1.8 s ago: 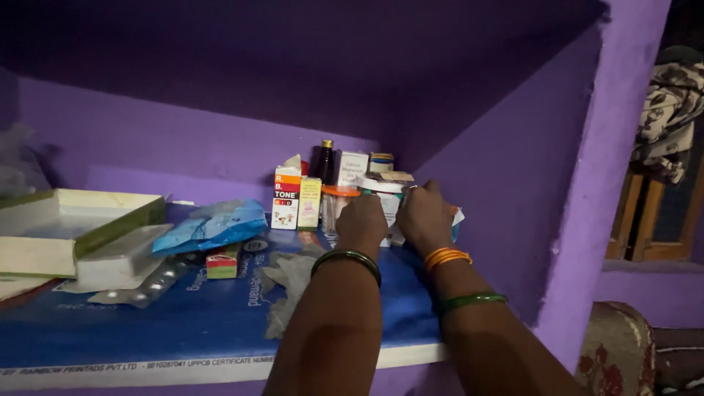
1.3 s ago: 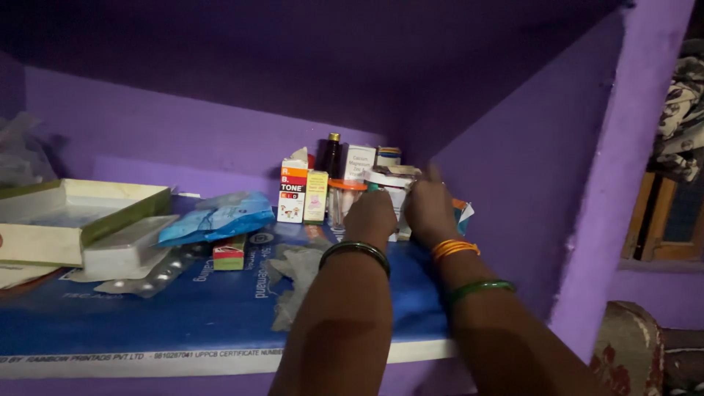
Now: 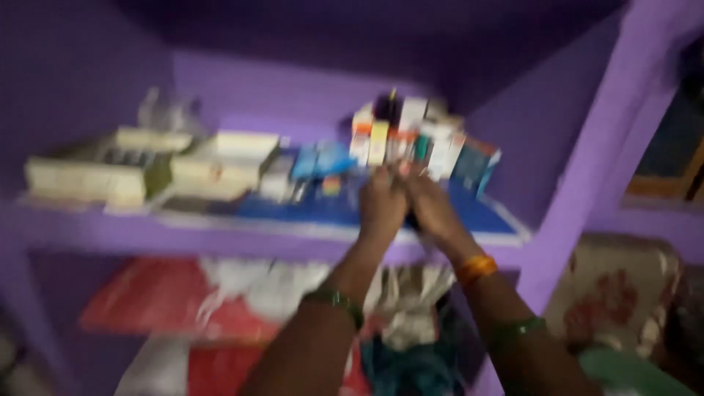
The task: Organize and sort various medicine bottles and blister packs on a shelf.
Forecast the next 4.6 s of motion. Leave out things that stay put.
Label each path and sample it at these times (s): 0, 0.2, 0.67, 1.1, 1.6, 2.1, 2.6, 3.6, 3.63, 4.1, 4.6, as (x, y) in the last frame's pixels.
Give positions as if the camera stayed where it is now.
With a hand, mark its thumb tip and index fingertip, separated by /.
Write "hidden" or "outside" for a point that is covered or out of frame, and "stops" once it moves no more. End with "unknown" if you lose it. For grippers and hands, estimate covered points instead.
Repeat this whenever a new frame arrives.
grey cleaning cloth: (403, 189) (428, 220) hidden hidden hidden hidden hidden hidden hidden hidden outside
left hand: (405, 180)/(402, 178) (387, 210)/(387, 195) outside outside outside outside outside outside outside outside outside
right hand: (397, 174)/(392, 182) (420, 213)/(425, 204) outside outside outside outside outside outside outside outside outside

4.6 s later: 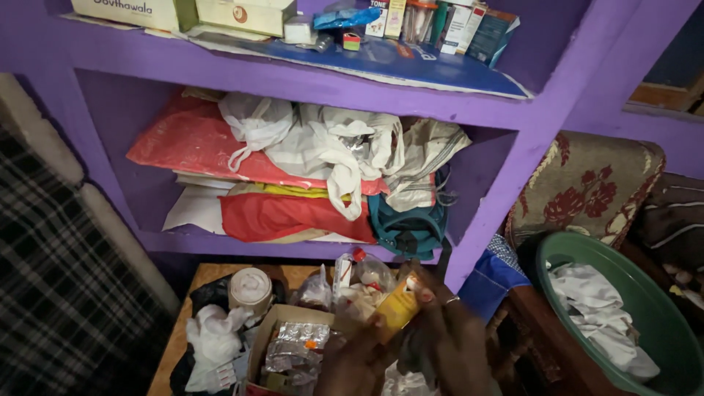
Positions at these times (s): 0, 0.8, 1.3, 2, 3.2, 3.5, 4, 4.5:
orange and yellow medicine carton: (398, 306) (399, 305) (432, 255) (509, 21) (444, 19) stops
grey cleaning cloth: (414, 350) (418, 344) (443, 306) (584, 8) (468, 90) stops
left hand: (373, 319)/(369, 296) (374, 322)/(384, 317) (397, 290)/(402, 284) (496, 55)/(480, 12) (431, 30)/(426, 28) (430, 33)/(423, 31) (423, 27)/(421, 30) (426, 28)/(422, 28)
right hand: (424, 291)/(418, 269) (424, 292)/(425, 285) (443, 267)/(458, 222) outside (476, 63)/(481, 72) (476, 62)/(482, 68) stops

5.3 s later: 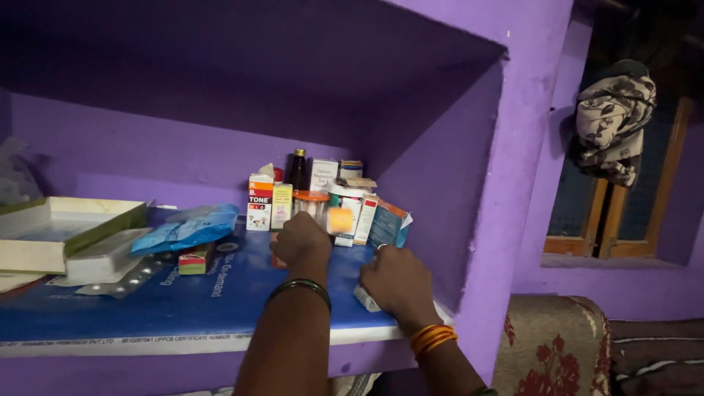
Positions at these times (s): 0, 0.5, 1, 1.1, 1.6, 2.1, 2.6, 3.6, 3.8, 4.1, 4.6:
orange and yellow medicine carton: (339, 221) (359, 238) (311, 206) (320, 204) (329, 209) (319, 174) (389, 192) (388, 216) (388, 220) (356, 167) (330, 215)
grey cleaning cloth: (366, 298) (365, 299) (366, 296) (365, 296) (366, 296) (367, 295) (381, 273) (384, 277) (383, 277) (380, 282) (380, 284)
left hand: (310, 227)/(308, 225) (348, 226)/(353, 218) (320, 213)/(295, 206) (312, 213)/(297, 207) (320, 219)/(313, 211) (329, 200)/(313, 190) (394, 210)/(369, 167) (399, 226)/(381, 209) (394, 223)/(369, 197) (378, 210)/(354, 151) (313, 220)/(321, 186)
right hand: (366, 266)/(379, 264) (367, 269)/(378, 267) (369, 266)/(378, 266) (369, 266)/(379, 265) (369, 265)/(380, 264) (367, 264)/(381, 263) (406, 236)/(408, 236) (398, 240)/(409, 235) (397, 239)/(402, 241) (395, 244)/(405, 230) (390, 247)/(400, 241)

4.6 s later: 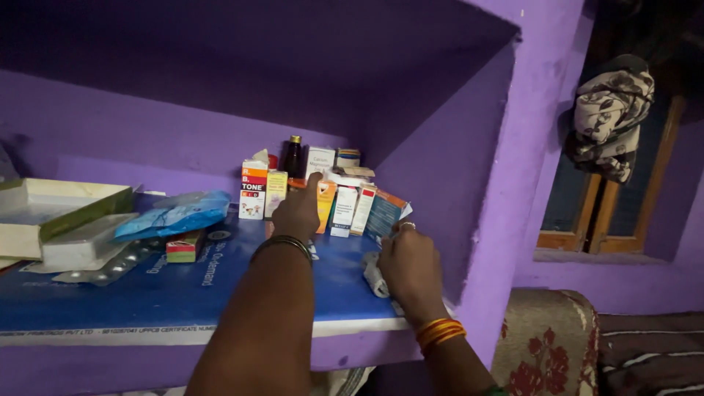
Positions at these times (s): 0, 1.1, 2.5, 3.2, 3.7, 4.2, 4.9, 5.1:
orange and yellow medicine carton: (324, 205) (298, 248) stops
grey cleaning cloth: (375, 276) (383, 292) hidden hidden hidden hidden hidden hidden
left hand: (307, 210)/(316, 175) outside/(339, 341) unknown
right hand: (387, 239)/(397, 232) (379, 266)/(395, 276) outside outside outside outside outside outside

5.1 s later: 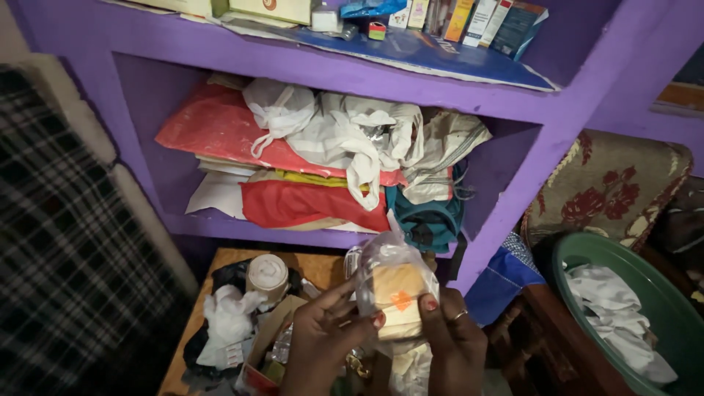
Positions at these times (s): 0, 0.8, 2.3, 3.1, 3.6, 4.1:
small clear plastic bag of pill strips: (396, 293) (391, 291) (403, 369) (380, 321) (385, 339) (387, 352)
left hand: (376, 321)/(365, 278) (385, 316)/(380, 277) (399, 328)/(392, 315) (390, 336)/(381, 301) (389, 327)/(374, 300) (396, 316)/(382, 293)
right hand: (426, 298)/(413, 299) (410, 320)/(410, 283) (416, 329)/(414, 309) (394, 336)/(398, 326) (396, 337)/(400, 330) (394, 318)/(398, 312)

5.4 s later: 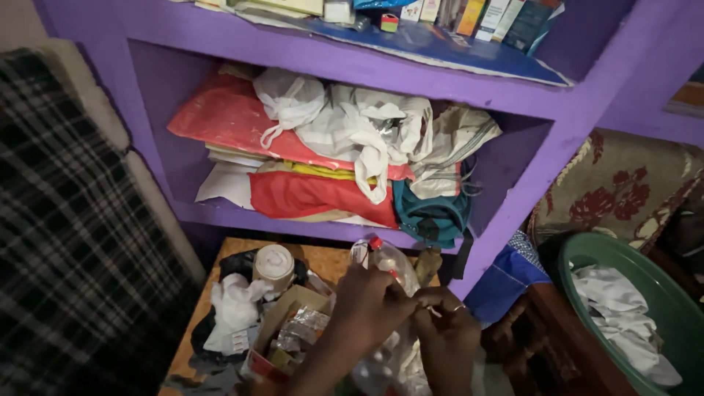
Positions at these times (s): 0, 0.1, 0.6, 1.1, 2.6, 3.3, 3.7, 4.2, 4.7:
small clear plastic bag of pill strips: (387, 354) (387, 351) (392, 351) (385, 341) (391, 317) (396, 297) (382, 310) (371, 327) (399, 275)
left hand: (420, 300)/(398, 296) (415, 298)/(392, 299) (415, 298)/(400, 299) (398, 289)/(382, 281) (374, 299)/(372, 273) (375, 284)/(368, 284) (348, 269)/(359, 268) (375, 274)/(379, 256) (403, 238)/(414, 215)
right hand: (412, 306)/(417, 301) (417, 306)/(419, 297) (421, 306)/(421, 295) (411, 300)/(407, 287) (414, 299)/(417, 272) (418, 284)/(421, 294) (417, 305)/(412, 308) (365, 344)/(363, 308) (418, 295)/(422, 270)

